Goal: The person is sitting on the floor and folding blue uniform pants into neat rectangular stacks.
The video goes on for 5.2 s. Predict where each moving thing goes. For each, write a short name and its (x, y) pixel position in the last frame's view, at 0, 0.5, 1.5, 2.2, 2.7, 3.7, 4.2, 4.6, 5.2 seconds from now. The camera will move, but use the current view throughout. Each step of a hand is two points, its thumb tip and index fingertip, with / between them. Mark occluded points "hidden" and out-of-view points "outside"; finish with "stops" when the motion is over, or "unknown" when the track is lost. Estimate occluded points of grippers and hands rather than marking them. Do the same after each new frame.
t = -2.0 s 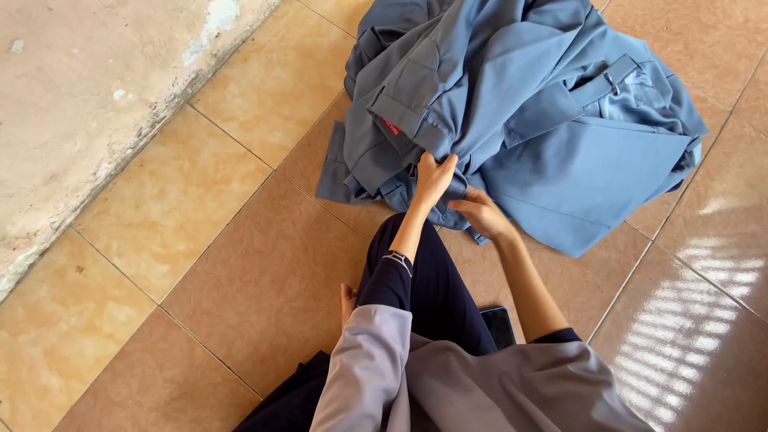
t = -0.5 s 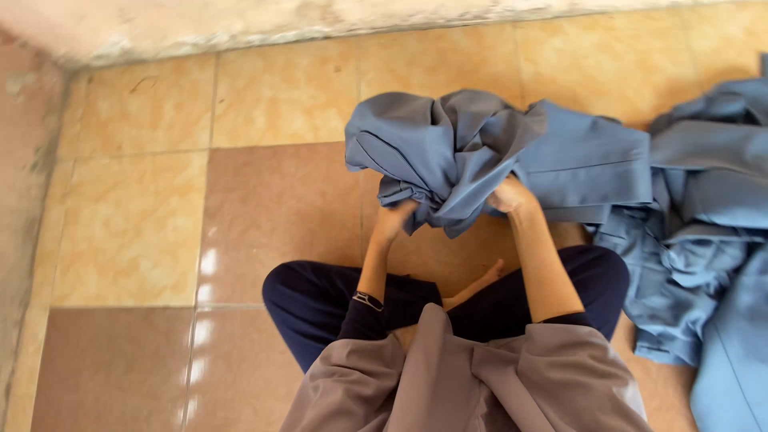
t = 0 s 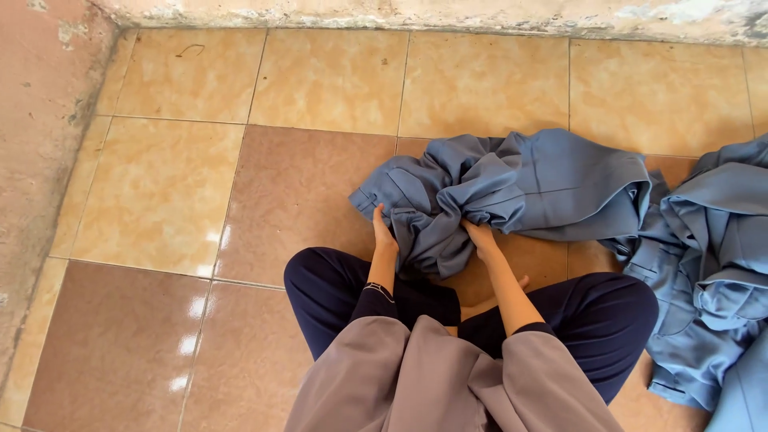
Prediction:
blue uniform pants: (486, 198) (508, 191) (519, 203) (529, 217) (522, 214) (519, 198) (488, 212) (473, 227) (470, 240)
left hand: (383, 200)/(394, 212) (491, 204)/(488, 200) (424, 210)/(421, 210) (451, 250)/(441, 231) (410, 188)/(414, 172) (444, 199)/(464, 178) (428, 176)/(443, 199) (385, 166)/(398, 180) (366, 147)/(381, 160)
right hand: (456, 210)/(470, 216) (482, 226)/(519, 139) (524, 252)/(522, 194) (590, 203)/(599, 177) (579, 209)/(559, 188) (473, 216)/(458, 194) (494, 229)/(478, 192) (480, 255)/(487, 238) (444, 309)/(448, 298)

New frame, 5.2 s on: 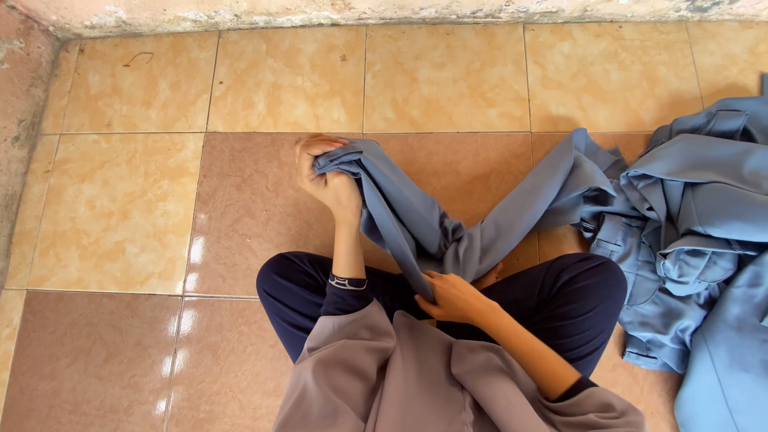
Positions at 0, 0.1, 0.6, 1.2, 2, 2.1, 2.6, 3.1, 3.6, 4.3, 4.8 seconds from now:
blue uniform pants: (438, 228) (436, 223) (417, 222) (406, 100) (437, 166) (430, 162) (396, 175) (399, 177) (395, 168) (393, 183) (336, 175)
left hand: (322, 143)/(338, 155) (316, 143)/(332, 157) (319, 147)/(329, 157) (218, 132)/(218, 148) (385, 225)/(391, 198) (364, 216)/(368, 192) (315, 212)/(296, 192) (406, 243)/(406, 202) (353, 195)/(368, 172) (370, 226)/(366, 196) (312, 198)/(310, 177)
right hand: (421, 300)/(424, 288) (416, 284)/(416, 262) (439, 254)/(436, 236) (503, 192)/(505, 190) (461, 218)/(461, 222) (471, 206)/(471, 214) (459, 244)/(447, 236) (475, 210)/(470, 191) (485, 230)/(486, 231) (545, 234)/(543, 219) (479, 239)/(476, 219)

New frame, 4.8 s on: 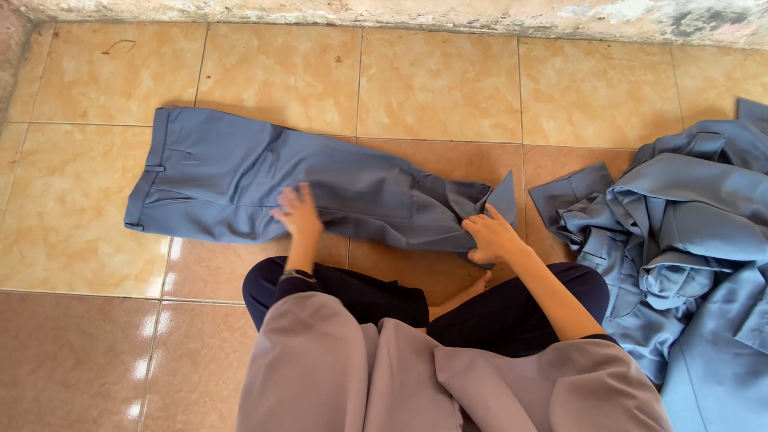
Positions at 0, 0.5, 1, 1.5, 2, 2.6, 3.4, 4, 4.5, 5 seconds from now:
blue uniform pants: (330, 182) (331, 181) (358, 152) (339, 177) (348, 145) (342, 182) (346, 182) (345, 188) (346, 185) (358, 185)
left hand: (304, 204)/(303, 183) (328, 205)/(327, 196) (319, 189)/(332, 173) (323, 219)/(319, 212) (318, 156)/(322, 139) (331, 230)/(335, 220) (379, 235)/(364, 211) (377, 235)/(375, 228) (376, 242)/(373, 232) (404, 242)/(406, 235)
right hand: (472, 252)/(469, 232) (509, 188)/(508, 190) (518, 198)/(520, 183) (520, 216)/(522, 208) (600, 116)/(590, 106) (509, 236)/(511, 224) (518, 195)/(527, 182) (520, 216)/(538, 213) (524, 219)/(545, 222) (590, 203)/(587, 206)

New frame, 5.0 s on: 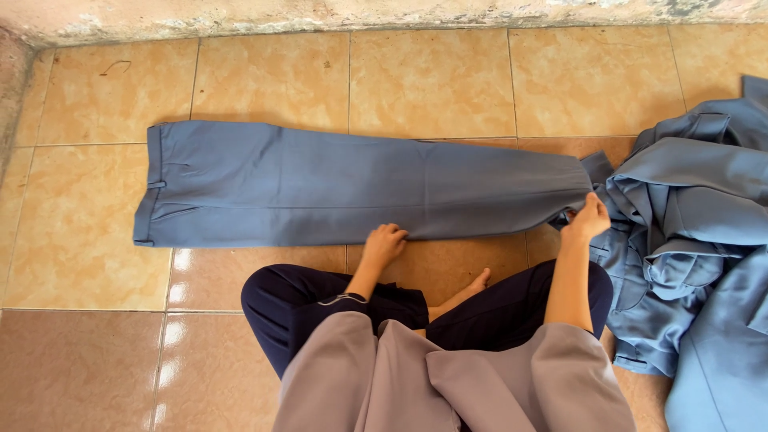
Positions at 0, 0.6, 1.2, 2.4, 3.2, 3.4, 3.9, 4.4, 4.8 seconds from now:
blue uniform pants: (354, 186) (343, 190) (317, 188) (342, 192) (370, 189) (405, 196) (387, 197) (371, 197) (359, 198)
left hand: (404, 241)/(405, 234) (446, 209)/(445, 208) (373, 210)/(370, 204) (342, 215)/(338, 207) (371, 223)/(363, 211) (411, 233)/(405, 209) (442, 209)/(437, 205) (401, 203)/(393, 197) (352, 212)/(341, 205)
right hand: (592, 192)/(589, 195) (464, 216)/(468, 207) (467, 212)/(482, 205) (475, 212)/(489, 204) (510, 196)/(510, 188) (541, 191)/(543, 178) (460, 211)/(471, 199) (453, 218)/(474, 206) (436, 228)/(449, 219)

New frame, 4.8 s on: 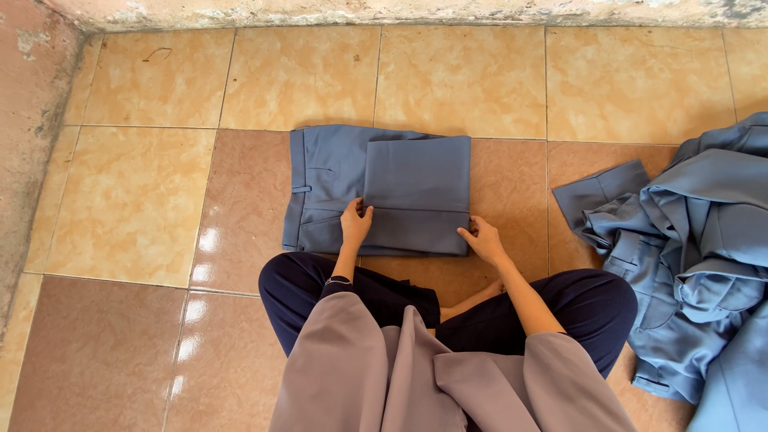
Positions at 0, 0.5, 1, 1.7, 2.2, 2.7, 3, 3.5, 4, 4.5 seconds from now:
blue uniform pants: (379, 192) (426, 196) (423, 196) (411, 199) (479, 111) (447, 175) (445, 192) (442, 198) (445, 201) (449, 202)
left hand: (371, 206)/(361, 199) (420, 212)/(412, 203) (384, 210)/(379, 200) (346, 222)/(340, 216) (370, 208)/(369, 205) (374, 209)/(372, 206) (381, 215)/(376, 210) (441, 230)/(430, 200) (386, 211)/(364, 197) (416, 197)/(402, 199)
right hand: (455, 227)/(469, 219) (509, 219)/(521, 216) (504, 208)/(513, 210) (461, 201)/(474, 192) (520, 107)/(523, 90) (452, 232)/(450, 232) (452, 260)/(450, 255) (431, 220)/(443, 195) (504, 213)/(520, 207) (492, 207)/(507, 206)

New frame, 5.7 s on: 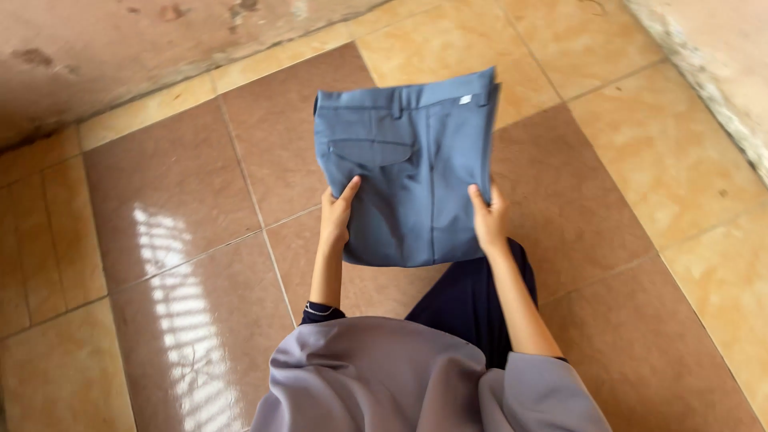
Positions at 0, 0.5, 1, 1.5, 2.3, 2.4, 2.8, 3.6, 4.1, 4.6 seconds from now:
blue uniform pants: (408, 172) (358, 210) (359, 210) (361, 212) (365, 213) (365, 213) (365, 213) hidden hidden hidden
left hand: (359, 174)/(358, 178) (341, 242)/(322, 230) (366, 245)/(352, 226) (367, 246)/(354, 227) (523, 205)/(522, 173) (561, 220)/(565, 188) (662, 327)/(677, 297) outside outside outside
right hand: (472, 179)/(478, 170) (412, 235)/(420, 210) (377, 249)/(382, 223) (381, 249)/(384, 224) (527, 209)/(557, 188) (561, 226)/(594, 209) (675, 340)/(718, 342) outside outside outside

